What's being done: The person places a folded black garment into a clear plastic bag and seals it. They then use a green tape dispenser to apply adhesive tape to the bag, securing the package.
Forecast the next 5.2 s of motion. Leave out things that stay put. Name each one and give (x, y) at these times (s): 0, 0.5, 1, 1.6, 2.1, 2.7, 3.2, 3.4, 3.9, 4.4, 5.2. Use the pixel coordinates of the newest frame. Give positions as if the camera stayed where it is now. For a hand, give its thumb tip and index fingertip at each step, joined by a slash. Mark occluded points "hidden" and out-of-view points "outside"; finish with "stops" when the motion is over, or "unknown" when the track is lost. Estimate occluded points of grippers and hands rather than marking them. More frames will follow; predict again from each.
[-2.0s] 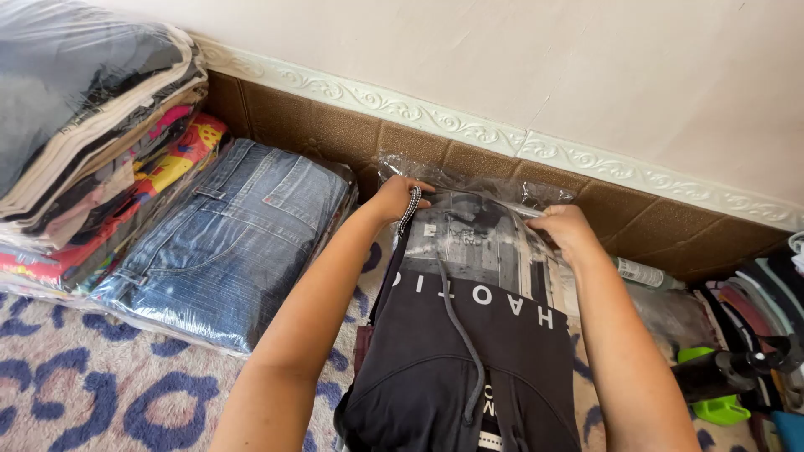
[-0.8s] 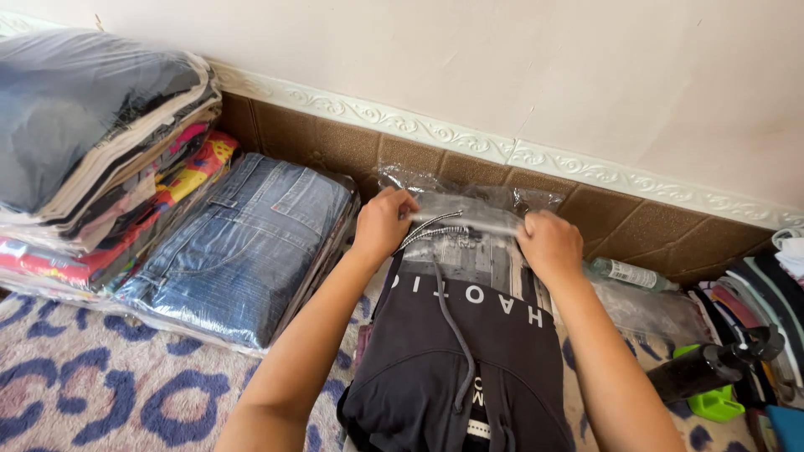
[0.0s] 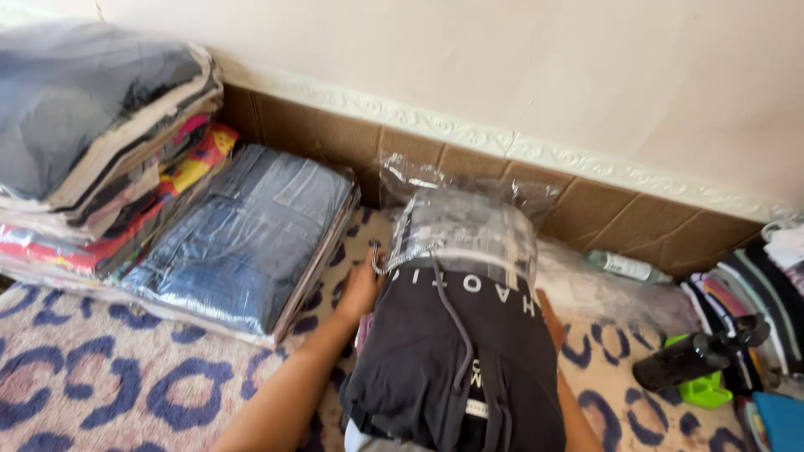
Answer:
clear plastic bag: (465, 220) (468, 212) (461, 215) (469, 229) (467, 231) (464, 229) (463, 223) (458, 214) (459, 223) (456, 233) (455, 237)
left hand: (383, 270)/(385, 254) (394, 297)/(395, 269) (385, 287)/(376, 280) (409, 288)/(390, 283) (364, 297)/(384, 295) (380, 297)/(379, 288) (364, 318)/(377, 305) (378, 313)/(373, 309) (366, 294)/(373, 285) (398, 313)/(380, 306) outside
right hand: (556, 268)/(556, 272) (547, 288)/(543, 293) (550, 294)/(553, 312) (550, 336)/(545, 339) (558, 352)/(542, 338) (534, 338)/(532, 343) (516, 369)/(518, 341) (524, 383)/(528, 353) (555, 346)/(545, 355) (540, 342)/(557, 361) (525, 332)/(545, 353)

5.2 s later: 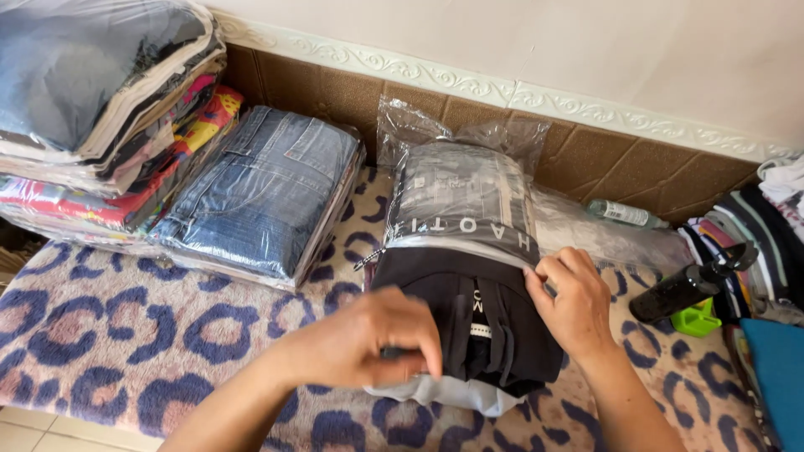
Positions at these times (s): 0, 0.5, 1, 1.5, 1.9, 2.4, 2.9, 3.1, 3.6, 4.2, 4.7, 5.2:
clear plastic bag: (460, 186) (466, 192) (462, 196) (466, 203) (466, 200) (464, 197) (460, 196) (460, 196) (464, 196) (459, 204) stops
left hand: (432, 372)/(436, 385) (397, 260)/(405, 240) (380, 250)/(380, 231) (377, 273)/(390, 272) (379, 270)/(377, 266) (376, 284)/(379, 278) (373, 276)/(370, 264) (373, 275)/(379, 267) (385, 283)/(377, 280) (396, 287)/(376, 276) (392, 291)/(386, 288) (372, 285)/(376, 282)
right hand: (529, 271)/(547, 288) (528, 277)/(549, 308) (555, 286)/(554, 285) (557, 323)/(553, 318) (558, 322)/(550, 316) (546, 316)/(548, 313) (538, 315)/(541, 324) (543, 323)/(543, 323) (510, 300)/(522, 291) (494, 306)/(504, 292) (505, 315)/(514, 324) (528, 322)/(532, 313)

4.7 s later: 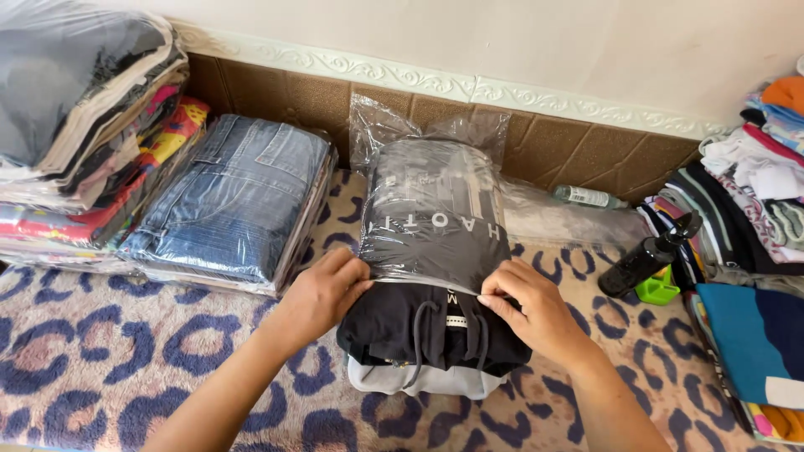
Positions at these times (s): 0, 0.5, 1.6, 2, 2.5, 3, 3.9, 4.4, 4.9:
clear plastic bag: (432, 201) (433, 198) (431, 197) (422, 194) (421, 200) (416, 199) (422, 229) (419, 230) (422, 192)
stack of folded clothes with black hoodie: (432, 266) (435, 269) (434, 267) (417, 264) (417, 272) (413, 276) (423, 272) (420, 264) (422, 235)
left hand: (371, 283)/(364, 280) (352, 281)/(355, 277) (366, 299)/(346, 288) (335, 300)/(320, 299) (343, 296)/(331, 281) (342, 287)/(321, 293) (348, 339)/(345, 343) (317, 323)/(328, 312) (340, 271)/(335, 265)
right hand: (479, 295)/(489, 303) (504, 304)/(507, 295) (512, 378)/(515, 372) (473, 368)/(474, 344) (498, 319)/(494, 290) (491, 298)/(492, 286) (526, 344)/(501, 337) unknown

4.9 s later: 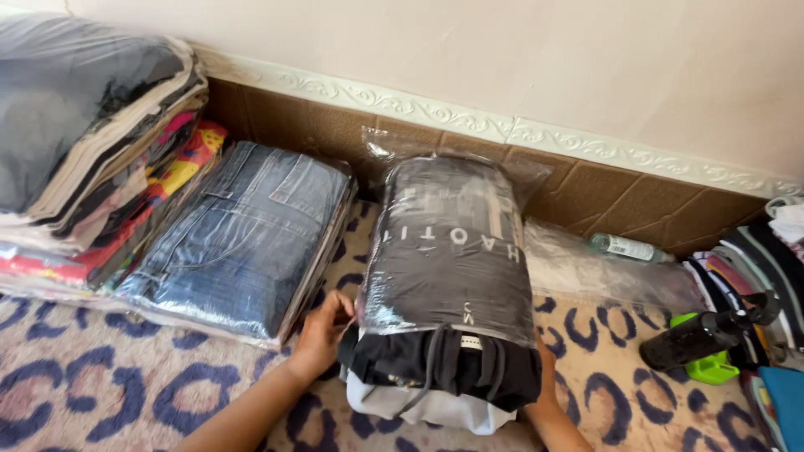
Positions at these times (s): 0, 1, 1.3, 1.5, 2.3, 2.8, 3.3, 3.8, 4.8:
clear plastic bag: (448, 239) (452, 230) (452, 230) (455, 228) (452, 248) (451, 245) (451, 246) (452, 253) (453, 268)
left hand: (354, 325)/(348, 318) (366, 330)/(353, 328) (370, 340)/(357, 321) (384, 340)/(373, 309) (348, 354)/(356, 338) (355, 349)/(350, 333) (347, 349)/(352, 360) (371, 367)/(352, 375) (342, 336)/(349, 328)
right hand: (518, 429)/(526, 408) (526, 357)/(516, 340) (518, 378)/(508, 360) (510, 378)/(500, 359) (532, 389)/(521, 370) (536, 379)/(537, 373) (527, 371)/(550, 371) (538, 389)/(545, 405) (547, 402)/(537, 366)

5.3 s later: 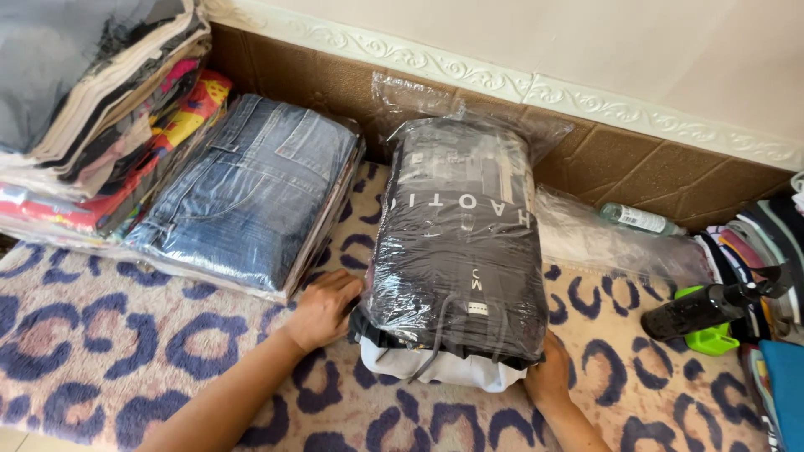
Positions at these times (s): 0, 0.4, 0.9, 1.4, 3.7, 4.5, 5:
clear plastic bag: (460, 229) (455, 230) (480, 242) (488, 251) (541, 231) (548, 271) (526, 255)
stack of folded clothes with black hoodie: (457, 251) (453, 250) (490, 296) (501, 215) (528, 257) (528, 296) (521, 259)
left hand: (365, 311)/(359, 299) (348, 325)/(351, 307) (371, 332)/(378, 339) (378, 115)/(386, 148) unknown
right hand: (530, 341)/(520, 335) (521, 349)/(512, 334) (575, 358)/(584, 340) (680, 188)/(686, 195) (757, 114)/(744, 24) (682, 327)/(656, 297) (688, 266)/(708, 246)

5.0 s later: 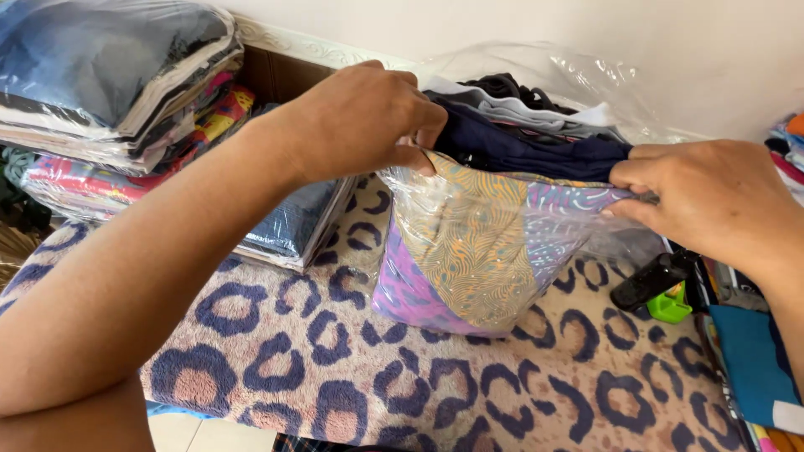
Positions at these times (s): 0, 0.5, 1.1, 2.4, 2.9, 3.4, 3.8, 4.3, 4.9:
clear plastic bag: (496, 207) (497, 209) (503, 197) (528, 97) (460, 264) (456, 258) (459, 255) (459, 253) (454, 262)
stack of folded clothes with black hoodie: (492, 211) (495, 205) (496, 205) (525, 101) (461, 257) (459, 249) (459, 252) (459, 250) (454, 256)
left hand: (427, 178)/(420, 145) (407, 152)/(406, 123) (411, 136)/(414, 40) outside (400, 347)/(391, 368) (435, 312)/(472, 264) (481, 397)/(538, 354) (477, 397)/(534, 358) (493, 396)/(530, 362)
right hand: (620, 215)/(633, 199) (629, 202)/(632, 172) (682, 175)/(684, 94) (732, 1)/(697, 29) (538, 369)/(529, 383) (624, 391)/(582, 394) (621, 68)/(638, 11) (445, 141)/(447, 106) (421, 238)/(413, 208)

